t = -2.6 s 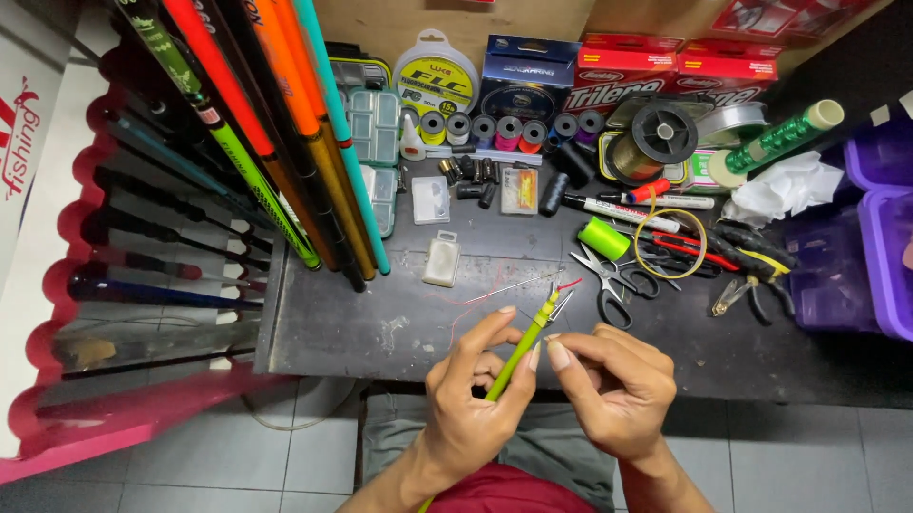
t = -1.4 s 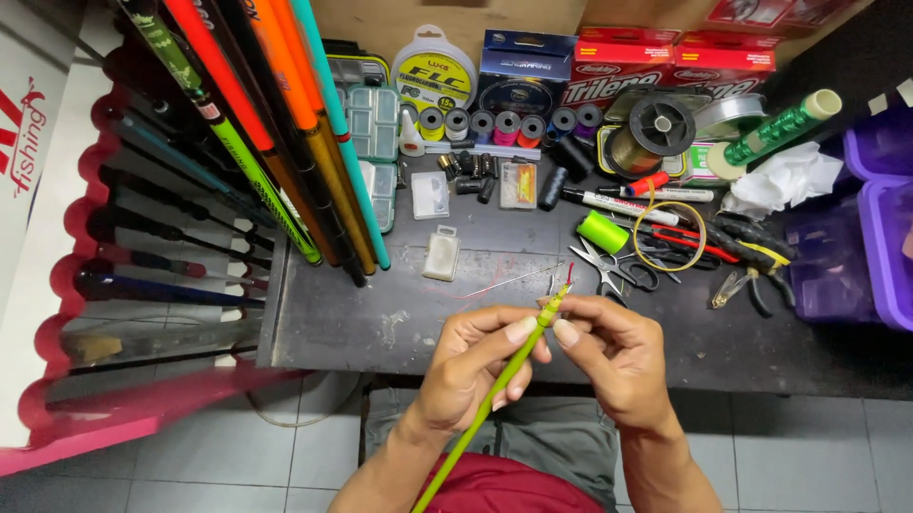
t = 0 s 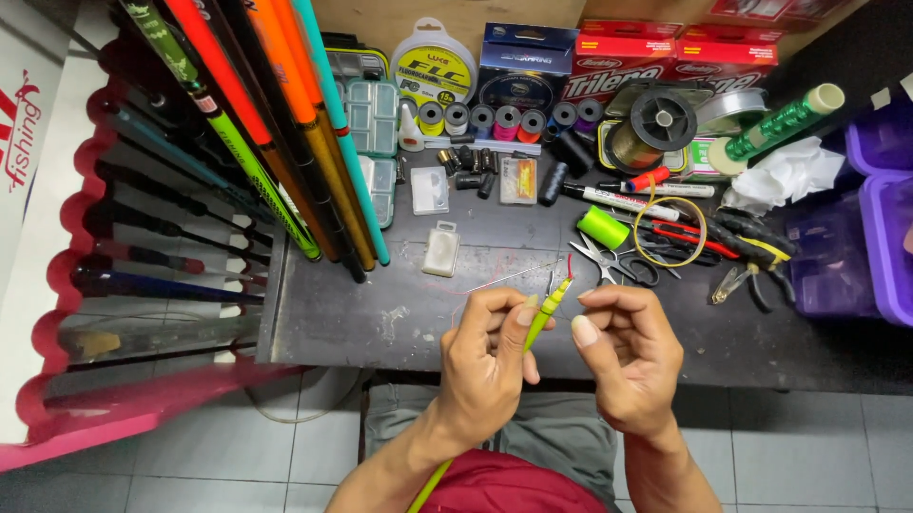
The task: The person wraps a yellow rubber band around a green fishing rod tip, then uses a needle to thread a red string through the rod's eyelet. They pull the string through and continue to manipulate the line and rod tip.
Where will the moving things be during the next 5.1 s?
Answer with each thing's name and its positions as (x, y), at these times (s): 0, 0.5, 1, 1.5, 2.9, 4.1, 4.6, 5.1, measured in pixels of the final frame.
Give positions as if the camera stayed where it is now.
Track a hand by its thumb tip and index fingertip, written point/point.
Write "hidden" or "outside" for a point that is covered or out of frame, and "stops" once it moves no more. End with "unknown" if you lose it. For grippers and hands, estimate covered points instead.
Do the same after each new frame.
green fishing rod: (534, 332) (538, 329) (536, 330) (535, 331) (546, 322) (518, 363) (515, 366) (517, 331)
left hand: (526, 314)/(526, 313) (531, 321)/(530, 318) (532, 322)/(530, 317) (530, 318)/(528, 316) (540, 320)/(537, 315) (537, 343)/(535, 316) (539, 339)/(540, 312) (530, 344)/(527, 309)
right hand: (581, 325)/(587, 303) (586, 328)/(588, 312) (579, 327)/(575, 314) (575, 327)/(572, 314) (571, 327)/(563, 328) (559, 314)/(555, 312) (564, 318)/(555, 315) (590, 321)/(599, 344)

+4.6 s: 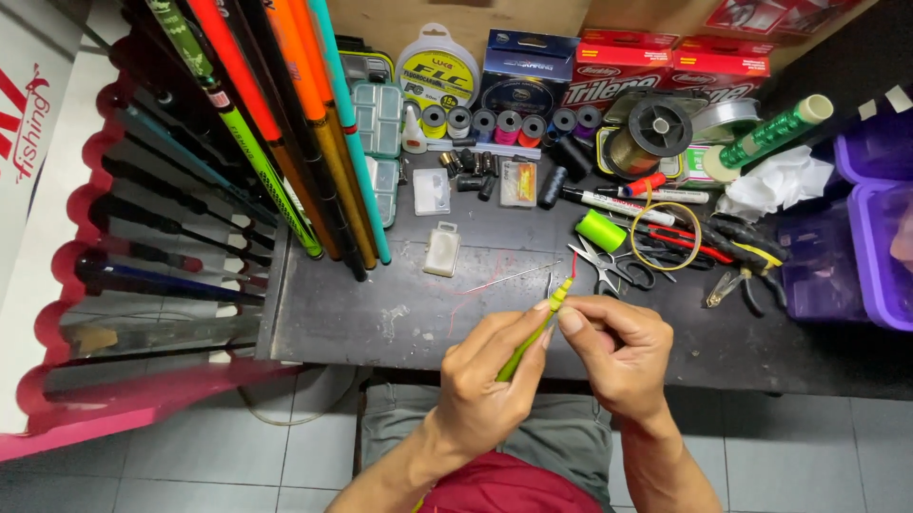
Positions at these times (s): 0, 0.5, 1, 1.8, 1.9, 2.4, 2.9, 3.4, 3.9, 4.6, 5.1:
green fishing rod: (516, 359) (519, 326) (486, 371) (483, 372) (484, 372) (488, 375) (495, 373) (525, 323) (541, 307) (451, 414) (414, 423)
thin black thread: hidden (562, 317) (558, 313) (558, 313) (559, 313) (559, 313) (561, 315) (561, 314) (562, 314) (557, 289) (521, 286)
left hand: (541, 333)/(541, 306) (531, 338)/(528, 304) (510, 326)/(527, 308) (511, 320)/(538, 309) (511, 318)/(542, 307) (522, 321)/(548, 321) (527, 319)/(554, 314) (541, 333)/(536, 315) (546, 317)/(556, 348) (515, 300)/(523, 325) (467, 303)/(472, 339)
right hand: (564, 315)/(555, 312) (589, 318)/(597, 341) (586, 310)/(594, 334) (584, 311)/(592, 334) (584, 310)/(592, 333) (579, 314)/(587, 337) (581, 315)/(589, 338) (582, 316)/(589, 339) (571, 319)/(582, 342) (603, 280)/(605, 257) (698, 281)/(697, 275)

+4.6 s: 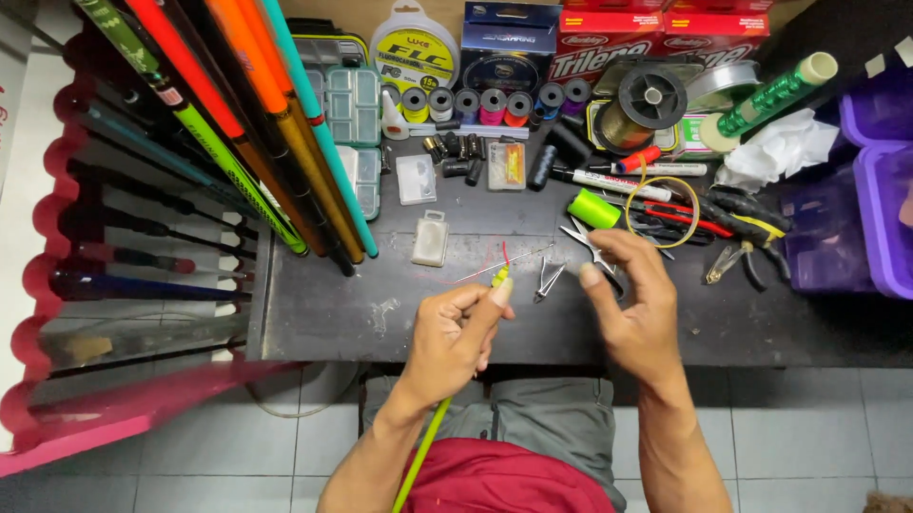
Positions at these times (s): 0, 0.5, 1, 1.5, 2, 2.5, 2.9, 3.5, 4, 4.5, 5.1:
green fishing rod: (439, 413) (398, 427) (398, 435) (398, 429) (533, 266) (577, 165) (578, 106) (564, 92) (561, 93) (542, 80) (500, 99)
brass-toned nail clipper: (723, 264) (723, 264) (723, 264) (723, 270) (664, 209) (694, 80) outside outside outside (641, 23) (658, 273)
thin black thread: (545, 276) (503, 278) (501, 277) (511, 269) hidden hidden hidden hidden hidden hidden hidden
left hand: (500, 292)/(510, 317) (447, 299)/(456, 335) (448, 310)/(459, 342) (477, 292)/(479, 326) (587, 237)/(539, 284) (590, 165)/(559, 195) (589, 108)/(562, 141) (571, 96)/(548, 126) (567, 96)/(544, 127) (552, 82)/(529, 113) (544, 56)/(496, 118)
right hand: (592, 265)/(593, 241) (695, 258)/(694, 252) (753, 265)/(760, 260) (726, 259)/(732, 265) (674, 207)/(665, 227) (702, 158)/(757, 108) (646, 122)/(716, 66) (618, 104)/(680, 52) (619, 102)/(674, 58) (659, 121)/(721, 78) (649, 269)/(675, 269)

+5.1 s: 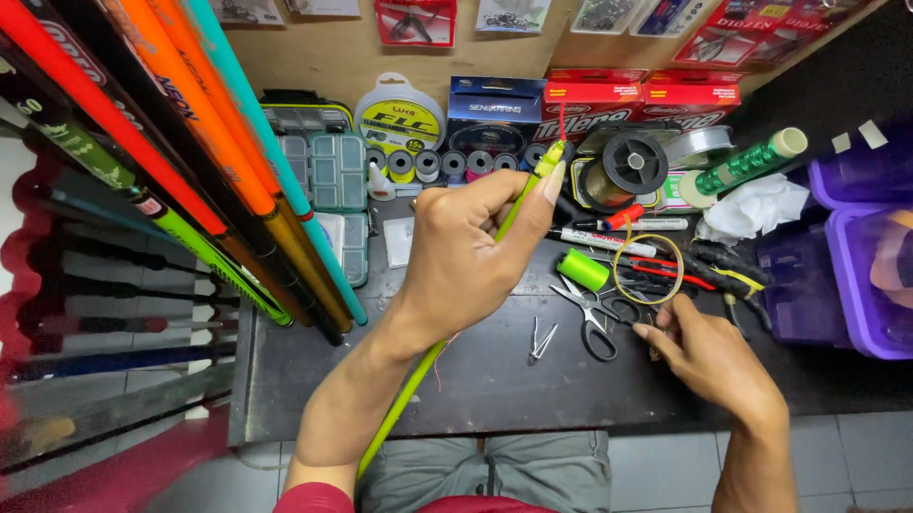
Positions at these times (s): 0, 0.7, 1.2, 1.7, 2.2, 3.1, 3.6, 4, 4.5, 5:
green fishing rod: (508, 225) (533, 257) (603, 230) (543, 343) (523, 384) (460, 465) (455, 497) (431, 477) (415, 452) (424, 451)
thin black thread: hidden hidden hidden (587, 320) (573, 336) (516, 368) (522, 381) (502, 385) (482, 386) (487, 389)
left hand: (552, 187)/(503, 241) (593, 230)/(588, 271) (613, 253)/(614, 283) (575, 351)/(547, 347) (550, 364)/(528, 332) (486, 423)/(483, 405) (480, 461)/(477, 443) (450, 451)/(443, 433) (433, 436)/(422, 417) (440, 439)/(430, 420)
right hand: (642, 332)/(667, 331) (659, 242)/(603, 163) (645, 260)/(649, 241) (619, 320)/(654, 323) (607, 333)/(642, 339) (536, 360)/(529, 349) (552, 299)/(548, 296) (660, 277)/(656, 273) (631, 312)/(629, 306) (618, 342)/(620, 317)

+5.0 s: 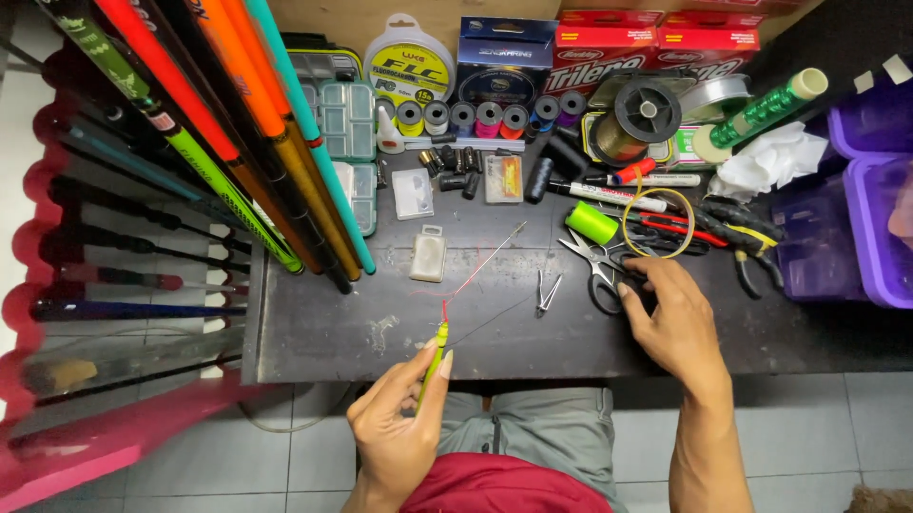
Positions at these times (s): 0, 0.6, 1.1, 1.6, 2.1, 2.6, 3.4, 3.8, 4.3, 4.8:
green fishing rod: (429, 376) (441, 359) (441, 341) (452, 346) (453, 350) (448, 355) (452, 356) (451, 353) (452, 353) (460, 355)
black-handled scissors: (599, 268) (606, 283) (717, 267) (703, 280) stops
short green thread: hidden hidden (610, 279) (610, 279) (610, 279) (610, 279) (603, 291) (590, 299) (627, 267) (641, 288)
left hand: (445, 366)/(435, 347) (455, 354)/(445, 333) (454, 346)/(442, 321) (464, 347)/(454, 325) (464, 352)/(455, 328) (461, 356)/(451, 332) (463, 354)/(454, 332) (462, 353)/(452, 330) (463, 354)/(454, 332) (476, 345)/(468, 324)
right hand: (624, 291)/(627, 267) (623, 320)/(628, 279) (719, 303)/(747, 285) (641, 285)/(638, 279) (647, 273)/(636, 242) (635, 266)/(647, 262) (622, 326)/(604, 312) (611, 296)/(613, 276) (655, 280)/(657, 272) (663, 317)/(643, 310)

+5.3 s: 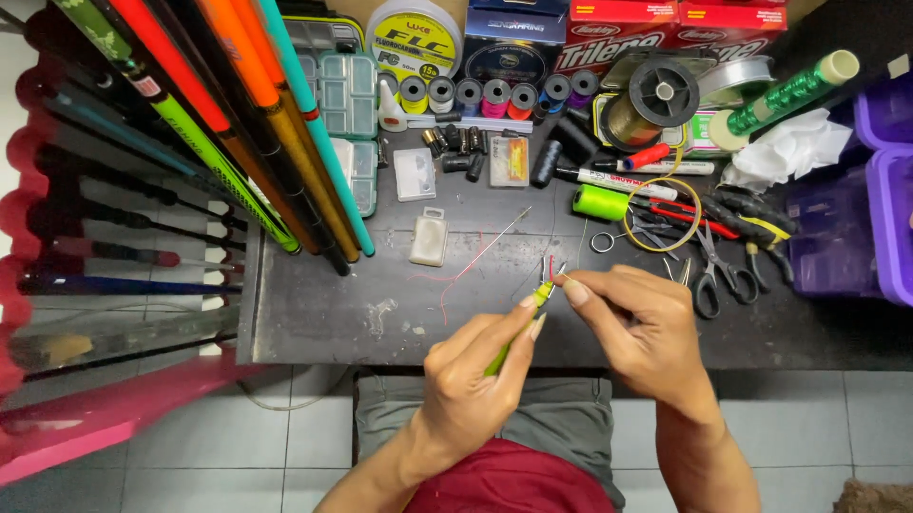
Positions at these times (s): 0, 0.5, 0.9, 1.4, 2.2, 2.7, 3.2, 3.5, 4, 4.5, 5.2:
green fishing rod: (498, 361) (510, 361) (508, 357) (501, 364) (526, 337) (516, 334) (540, 271) (540, 255) (483, 354) (488, 354) (506, 330)
short green thread: (562, 282) (532, 312) (550, 328) (550, 317) hidden hidden hidden hidden hidden hidden hidden
left hand: (531, 324)/(530, 302) (547, 340)/(541, 310) (580, 369)/(541, 303) (532, 330)/(540, 305) (533, 323)/(553, 304) (532, 320)/(551, 303) (522, 316)/(530, 294) (517, 298)/(531, 277) (510, 316)/(515, 294) (516, 326)/(515, 298) (521, 340)/(516, 310)
right hand: (569, 289)/(557, 286) (544, 317)/(540, 331) (561, 336)/(549, 343) (563, 324)/(549, 318) (561, 279)/(571, 273) (548, 263)/(558, 272) (527, 322)/(538, 273) (417, 445)/(427, 378) (570, 319)/(547, 304) (560, 329)/(542, 321) (578, 326)/(573, 330)

